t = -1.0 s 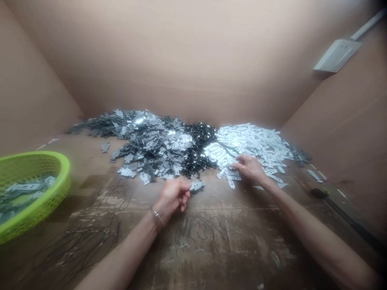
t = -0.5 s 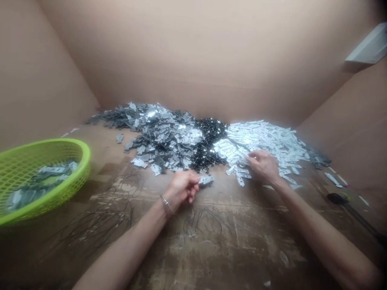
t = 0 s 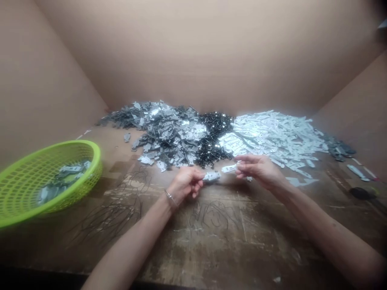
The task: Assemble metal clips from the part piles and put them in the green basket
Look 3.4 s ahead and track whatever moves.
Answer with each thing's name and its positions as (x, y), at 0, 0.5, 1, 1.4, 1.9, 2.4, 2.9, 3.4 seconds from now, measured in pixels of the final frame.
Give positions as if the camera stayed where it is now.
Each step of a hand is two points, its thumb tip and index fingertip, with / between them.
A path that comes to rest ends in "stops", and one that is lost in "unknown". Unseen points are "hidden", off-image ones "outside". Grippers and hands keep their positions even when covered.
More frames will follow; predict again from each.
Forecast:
shiny silver metal strip: (230, 168) (219, 172) (216, 174) stops
right hand: (237, 167)/(236, 162) (226, 170)/(225, 168) (223, 173)/(221, 171) (222, 173)/(220, 171) stops

